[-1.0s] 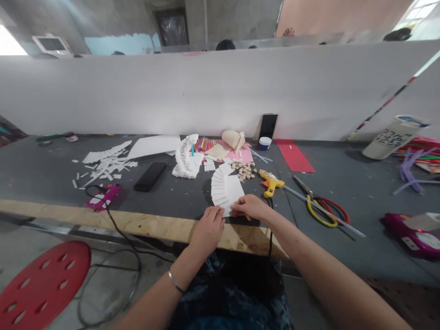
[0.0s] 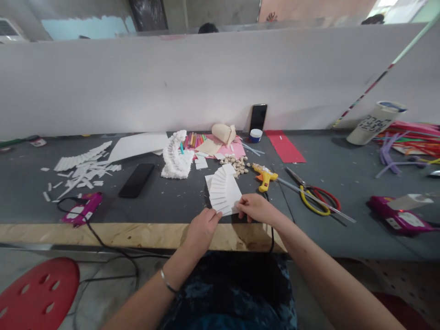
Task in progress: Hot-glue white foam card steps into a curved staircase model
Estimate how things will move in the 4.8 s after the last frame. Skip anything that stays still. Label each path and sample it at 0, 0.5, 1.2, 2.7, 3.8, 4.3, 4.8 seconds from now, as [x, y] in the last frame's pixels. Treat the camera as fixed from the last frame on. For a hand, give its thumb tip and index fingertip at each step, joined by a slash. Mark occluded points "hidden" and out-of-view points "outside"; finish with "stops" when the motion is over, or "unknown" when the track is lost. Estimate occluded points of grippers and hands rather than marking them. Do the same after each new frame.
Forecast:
white foam card curved staircase: [219, 189] [216, 188] [217, 186] [218, 187] [217, 187] [212, 189] [209, 192]
left hand: [218, 218]/[221, 216] [216, 218]/[220, 215] [214, 217]/[220, 212] [216, 218]/[222, 212] [215, 211]/[216, 208] [213, 175]/[217, 178] [209, 175]/[212, 176]
right hand: [237, 207]/[240, 214] [244, 192]/[250, 199] [231, 171]/[230, 169] [225, 186]/[227, 181] [223, 189]/[225, 181] [223, 191]/[222, 182] [260, 178]/[266, 186]

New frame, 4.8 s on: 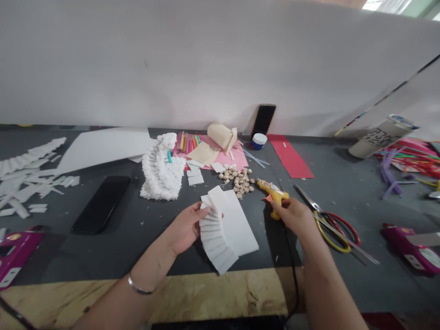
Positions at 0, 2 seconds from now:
yellow hot glue gun: [276, 196] [264, 197]
right hand: [271, 201]/[277, 210] [250, 207]/[248, 206]

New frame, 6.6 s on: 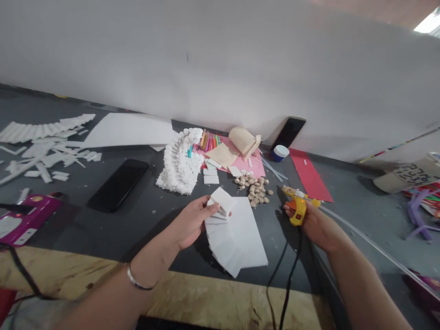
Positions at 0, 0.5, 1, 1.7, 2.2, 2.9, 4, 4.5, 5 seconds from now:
white foam card curved staircase: [221, 233] [225, 232] [223, 234] [225, 237] [225, 238] stops
small white foam card step: [234, 171] [234, 171] [233, 168] [249, 189] [243, 200] [241, 203] stops
left hand: [224, 202]/[226, 202] [226, 206]/[226, 202] [226, 206]/[227, 203] [227, 208]/[232, 202] [230, 210]/[235, 202] stops

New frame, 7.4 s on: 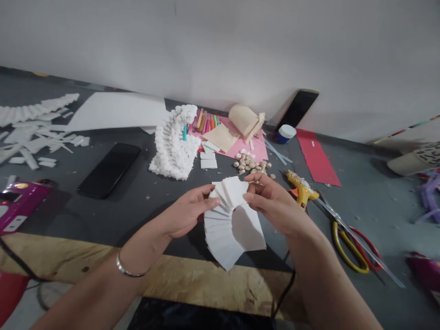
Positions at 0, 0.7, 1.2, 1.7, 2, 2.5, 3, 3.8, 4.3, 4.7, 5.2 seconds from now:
yellow hot glue gun: [302, 189] [302, 189] [302, 189] [302, 189] [302, 189] [300, 189] [302, 189] [350, 192] [317, 198] [293, 203] [287, 201]
small white foam card step: [235, 190] [231, 188] [232, 189] [231, 189] [230, 190] [229, 187] stops
left hand: [224, 199]/[231, 191] [225, 198]/[232, 190] [224, 198]/[232, 190] [225, 200]/[233, 191] [225, 199]/[232, 194] [222, 194]/[228, 191] stops
right hand: [245, 194]/[245, 181] [242, 197]/[229, 188] [240, 200]/[229, 188] [239, 201]/[228, 188] [241, 196]/[230, 184] [294, 185]/[300, 199] [293, 197]/[298, 203] [332, 210]/[329, 215] unknown

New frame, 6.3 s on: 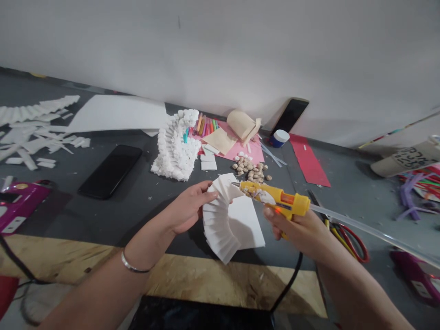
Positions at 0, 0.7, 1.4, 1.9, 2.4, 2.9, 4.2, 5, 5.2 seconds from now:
yellow hot glue gun: [278, 199] [289, 212] [303, 191] [283, 195] [294, 197] stops
small white foam card step: [209, 166] [209, 166] [209, 166] [209, 166] [207, 166] [237, 160] [236, 185] stops
right hand: [261, 209]/[276, 234] [272, 221]/[284, 240] [297, 189]/[284, 200] [294, 198]/[289, 198] [212, 166]/[210, 163] [241, 161]/[242, 162] [244, 186]/[249, 188] stops

